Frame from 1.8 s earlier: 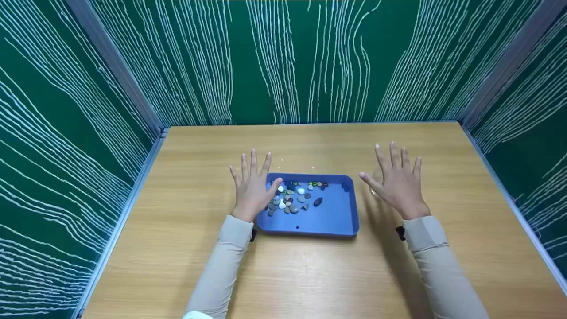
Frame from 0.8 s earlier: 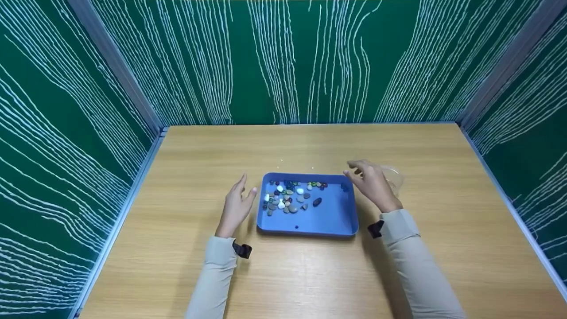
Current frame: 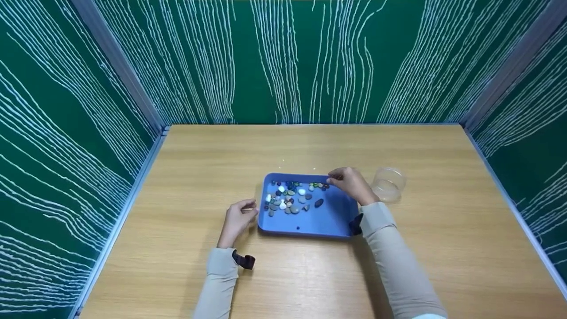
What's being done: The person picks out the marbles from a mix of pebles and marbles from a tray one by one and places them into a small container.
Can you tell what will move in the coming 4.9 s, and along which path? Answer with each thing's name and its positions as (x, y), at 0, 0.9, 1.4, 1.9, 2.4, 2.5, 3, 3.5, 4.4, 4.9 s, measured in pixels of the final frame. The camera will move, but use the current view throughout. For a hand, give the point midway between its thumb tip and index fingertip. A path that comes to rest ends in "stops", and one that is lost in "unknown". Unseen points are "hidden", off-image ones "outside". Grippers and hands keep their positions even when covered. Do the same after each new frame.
dark glass marble: (323, 185) (323, 185) (324, 185) (322, 186) (323, 186) (323, 186) (323, 186) (324, 185) (335, 180) (346, 177)
left hand: (269, 203) (270, 212) stops
right hand: (340, 177) (335, 183) (335, 186) (333, 188) (333, 188) (333, 189) (333, 188) (335, 186) (346, 179) (357, 176)

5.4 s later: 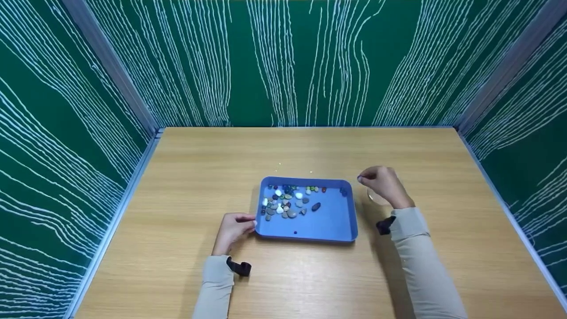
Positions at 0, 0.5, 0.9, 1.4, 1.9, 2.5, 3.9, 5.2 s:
dark glass marble: (360, 179) (376, 180) (385, 181) (381, 201) (381, 201) (381, 201) hidden hidden
right hand: (370, 177) (387, 178) (396, 179) (398, 178) (391, 178) (380, 178) (353, 190) (353, 192)

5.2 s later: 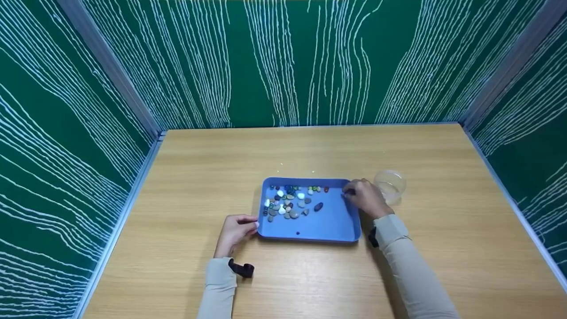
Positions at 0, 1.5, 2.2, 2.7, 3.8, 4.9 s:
blue glass marble: (346, 193) (354, 186) (367, 184) (378, 181) (386, 181) hidden
right hand: (356, 192) (364, 186) (378, 182) (390, 179) (397, 179) (388, 175)

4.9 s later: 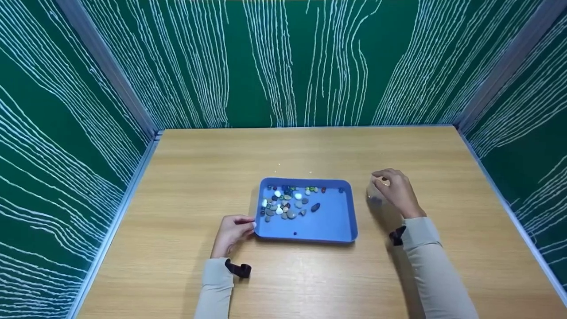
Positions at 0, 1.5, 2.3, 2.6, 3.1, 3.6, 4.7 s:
blue glass marble: (341, 190) (341, 190) (341, 190) (340, 193) (340, 193) (341, 188) (355, 182)
right hand: (384, 176) (352, 186) (351, 190) (351, 194) (351, 194) (352, 189) (364, 180)

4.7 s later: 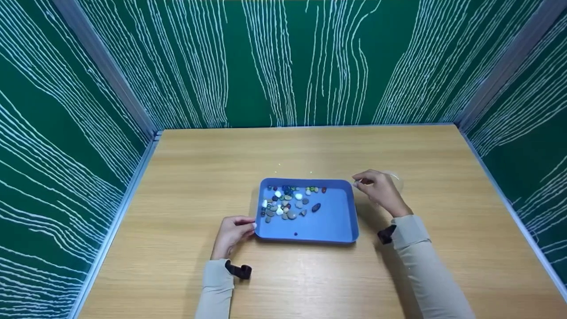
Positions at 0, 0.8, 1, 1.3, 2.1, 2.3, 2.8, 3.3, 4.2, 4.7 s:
blue glass marble: (356, 182) (377, 177) (382, 178) (384, 178) (385, 178) (385, 178) (386, 179) hidden hidden hidden
right hand: (365, 180) (388, 174) (392, 175) (394, 176) (396, 174) (396, 174) (397, 175) (388, 172) (356, 169) (344, 170)

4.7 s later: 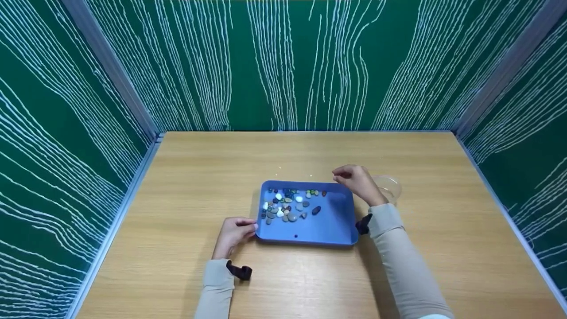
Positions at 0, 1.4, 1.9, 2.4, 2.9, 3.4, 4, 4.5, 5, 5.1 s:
yellow-green glass marble: (313, 192) (313, 192) (312, 193) (312, 193) (312, 193) (312, 193) (316, 190) (322, 187) (325, 186) (331, 186)
right hand: (344, 174) (324, 186) (323, 190) (323, 192) (322, 196) (323, 193) (327, 189) (331, 185) (335, 185) (341, 184)

